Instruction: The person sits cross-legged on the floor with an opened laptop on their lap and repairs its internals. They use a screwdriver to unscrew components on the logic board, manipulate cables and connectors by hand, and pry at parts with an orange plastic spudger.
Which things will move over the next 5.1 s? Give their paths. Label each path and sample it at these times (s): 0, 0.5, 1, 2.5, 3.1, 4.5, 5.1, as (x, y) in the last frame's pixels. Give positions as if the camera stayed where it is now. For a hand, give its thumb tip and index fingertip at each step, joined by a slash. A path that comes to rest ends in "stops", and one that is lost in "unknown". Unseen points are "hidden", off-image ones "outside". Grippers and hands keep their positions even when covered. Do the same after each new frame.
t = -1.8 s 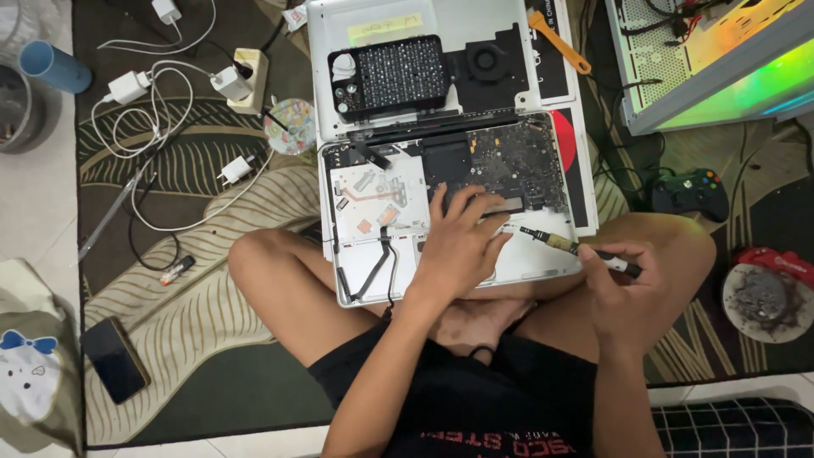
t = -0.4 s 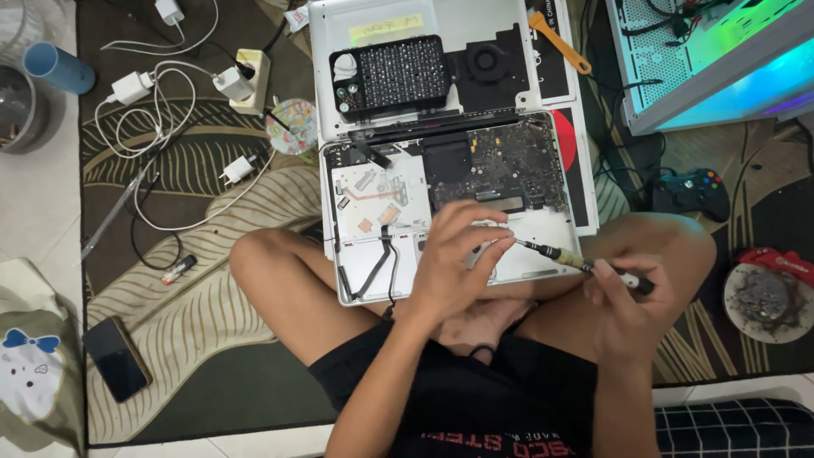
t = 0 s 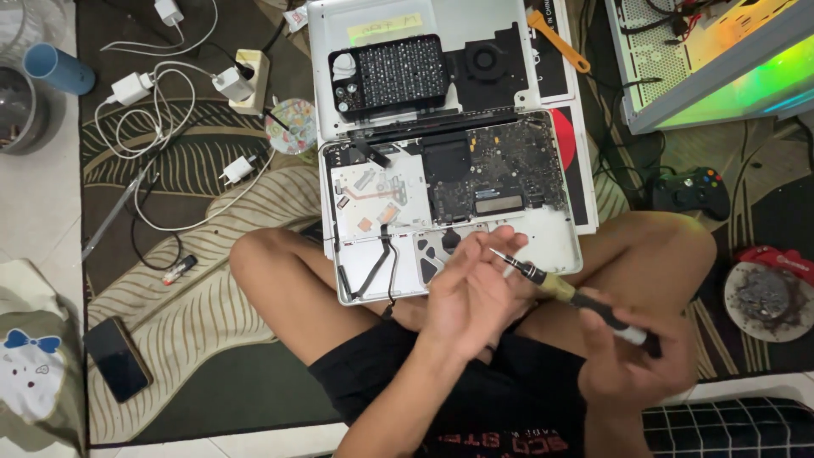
precision screwdriver with black, white and yellowish handle: (575, 298) (572, 327) (570, 330) (536, 326) (543, 317) (593, 167) (599, 161)
black laptop cooling fan: (483, 60) (483, 60) (483, 60) (483, 60) (483, 60) (490, 57) (493, 90)
left hand: (473, 244)/(484, 243) (478, 273)/(484, 271) (477, 274)/(483, 278) (481, 322)/(479, 314) (489, 316)/(489, 307) (487, 82)/(483, 37) (501, 114)/(476, 68)
right hand: (592, 315)/(627, 319) (592, 345)/(634, 351) (581, 349)/(629, 360) (564, 315)/(553, 330) (570, 307)/(557, 318) (621, 161)/(614, 174) (628, 155)/(619, 173)

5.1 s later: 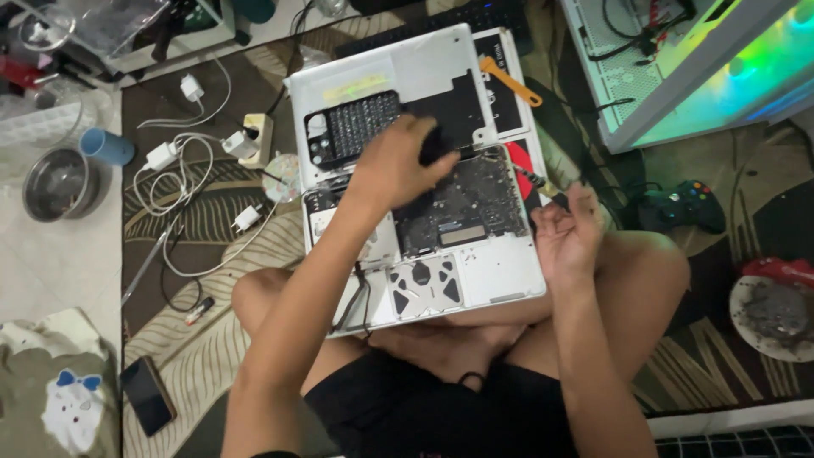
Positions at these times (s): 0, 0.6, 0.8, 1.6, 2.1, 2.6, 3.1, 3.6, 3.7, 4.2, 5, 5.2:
black laptop cooling fan: (432, 145) (407, 200) (408, 201) (408, 203) (408, 200) (409, 202) (407, 204) (407, 203) stops
left hand: (451, 162)/(429, 124) (426, 220)/(415, 183) (423, 222)/(414, 184) (412, 219)/(416, 192) (417, 219)/(421, 187) (418, 222)/(420, 190) (416, 222)/(417, 194) (415, 221)/(419, 191) (415, 222)/(418, 191) (415, 223)/(420, 196) (415, 218)/(422, 201) (422, 224)/(428, 204)

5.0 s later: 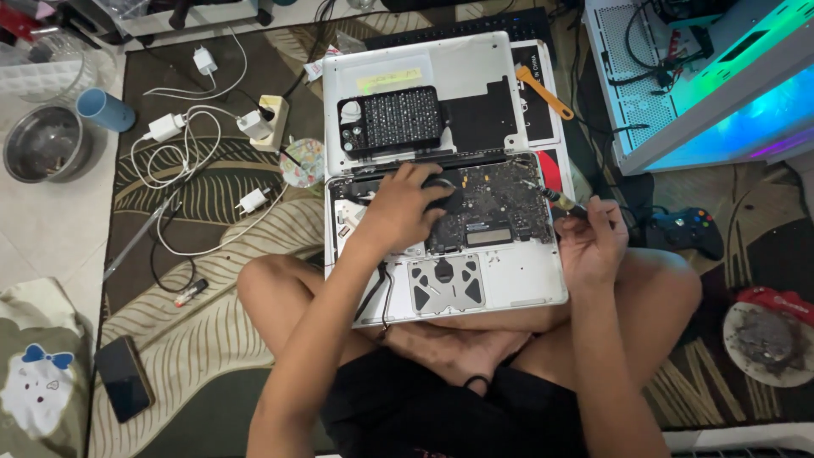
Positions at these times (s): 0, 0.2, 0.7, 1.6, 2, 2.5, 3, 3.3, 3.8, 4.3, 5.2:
left hand: (441, 215)/(449, 199) (447, 221)/(455, 202) (464, 224)/(463, 196) (456, 218)/(463, 199) (450, 221)/(461, 212) (438, 225)/(457, 223) (450, 220)/(447, 220) (443, 221)/(447, 218) (459, 255)/(452, 219) (458, 272)/(455, 218) (420, 231)/(444, 181)
right hand: (599, 202)/(595, 217) (597, 200)/(595, 215) (597, 201)/(599, 222) (595, 207)/(598, 220) (597, 205)/(597, 218) (594, 209)/(594, 219) (592, 209)/(596, 218) (592, 209)/(594, 218) (588, 210)/(594, 219) stops

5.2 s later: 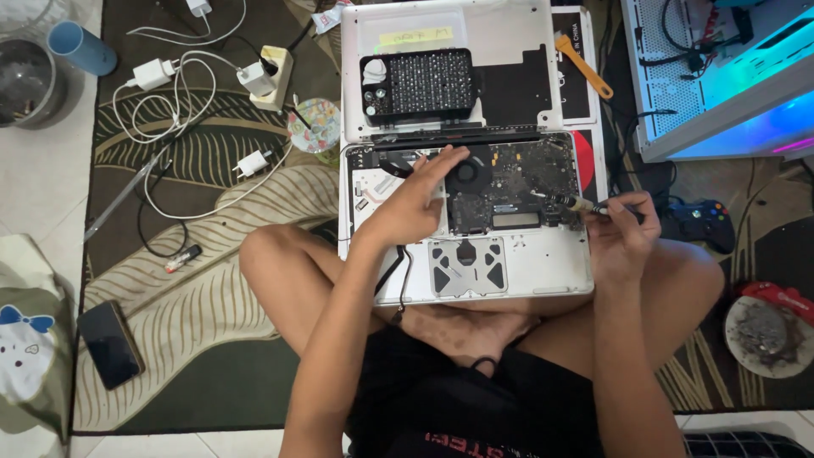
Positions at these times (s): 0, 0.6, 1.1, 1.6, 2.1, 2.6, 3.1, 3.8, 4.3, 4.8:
precision screwdriver with black, white and yellowish handle: (593, 209) (592, 210) (591, 210) (589, 211) (600, 210) (668, 239) (668, 210) (680, 206) (656, 156) (615, 120)
black laptop cooling fan: (468, 173) (468, 173) (468, 171) (466, 169) (469, 168) hidden hidden hidden hidden (459, 154)
left hand: (436, 206)/(469, 154) (434, 206)/(473, 161) (446, 213)/(473, 168) (444, 213)/(471, 171) (445, 213)/(473, 175) (503, 204)/(516, 180) (505, 214)/(510, 166) (507, 211)/(504, 161) (526, 177)/(521, 139) (543, 173)/(549, 140)
right hand: (612, 202)/(620, 206) (616, 203)/(626, 207) (610, 203)/(622, 205) (610, 207)/(620, 206) (618, 207)/(630, 207) (692, 244)/(705, 239) (684, 214)/(760, 197) (706, 212)/(773, 186) (661, 156)/(710, 117) (620, 123)/(641, 80)

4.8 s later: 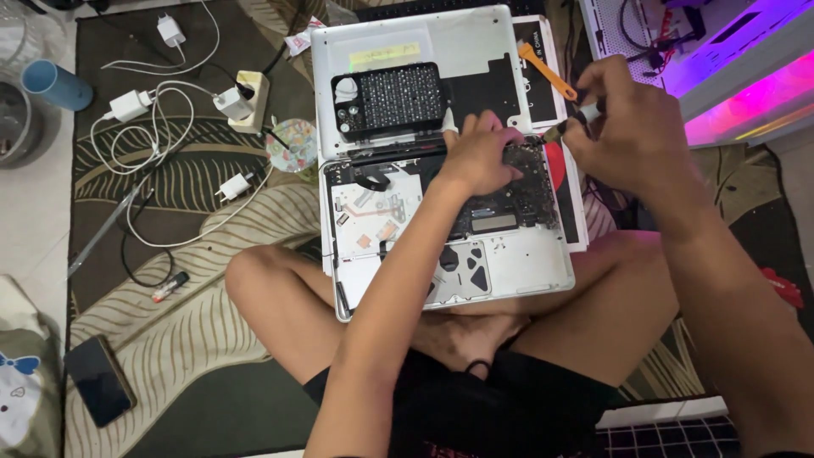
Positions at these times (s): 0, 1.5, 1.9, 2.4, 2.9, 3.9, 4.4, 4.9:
precision screwdriver with black, white and yellowish handle: (571, 122) (554, 118) (554, 112) (547, 113) (545, 109) stops
right hand: (577, 124)/(591, 82) (562, 118)/(568, 83) (554, 111)/(559, 92) (547, 110)/(557, 85) (553, 117)/(551, 87) (534, 107)/(550, 95) (554, 119)/(548, 78) (542, 113)/(548, 75)

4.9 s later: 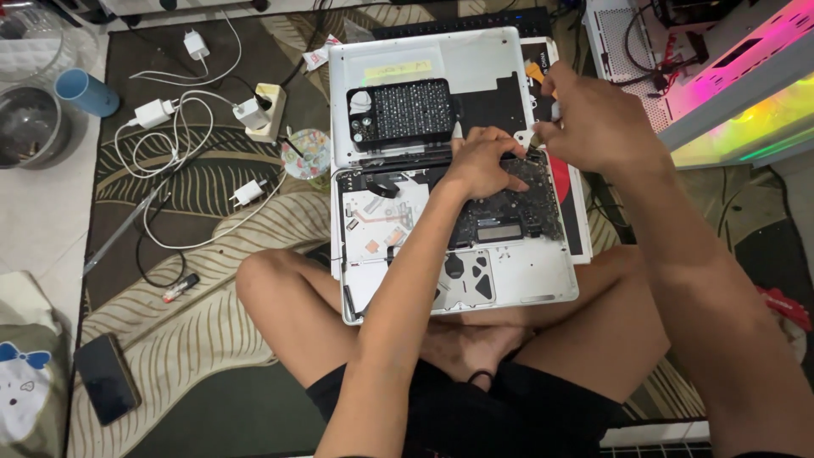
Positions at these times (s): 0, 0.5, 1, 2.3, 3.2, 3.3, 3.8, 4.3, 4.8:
right hand: (548, 131)/(555, 97) (538, 123)/(556, 109) (553, 135)/(552, 100) (549, 131)/(566, 101) (546, 141)/(546, 122) (546, 138)/(546, 121) (549, 132)/(552, 119) (549, 130)/(553, 116) (552, 137)/(571, 105)

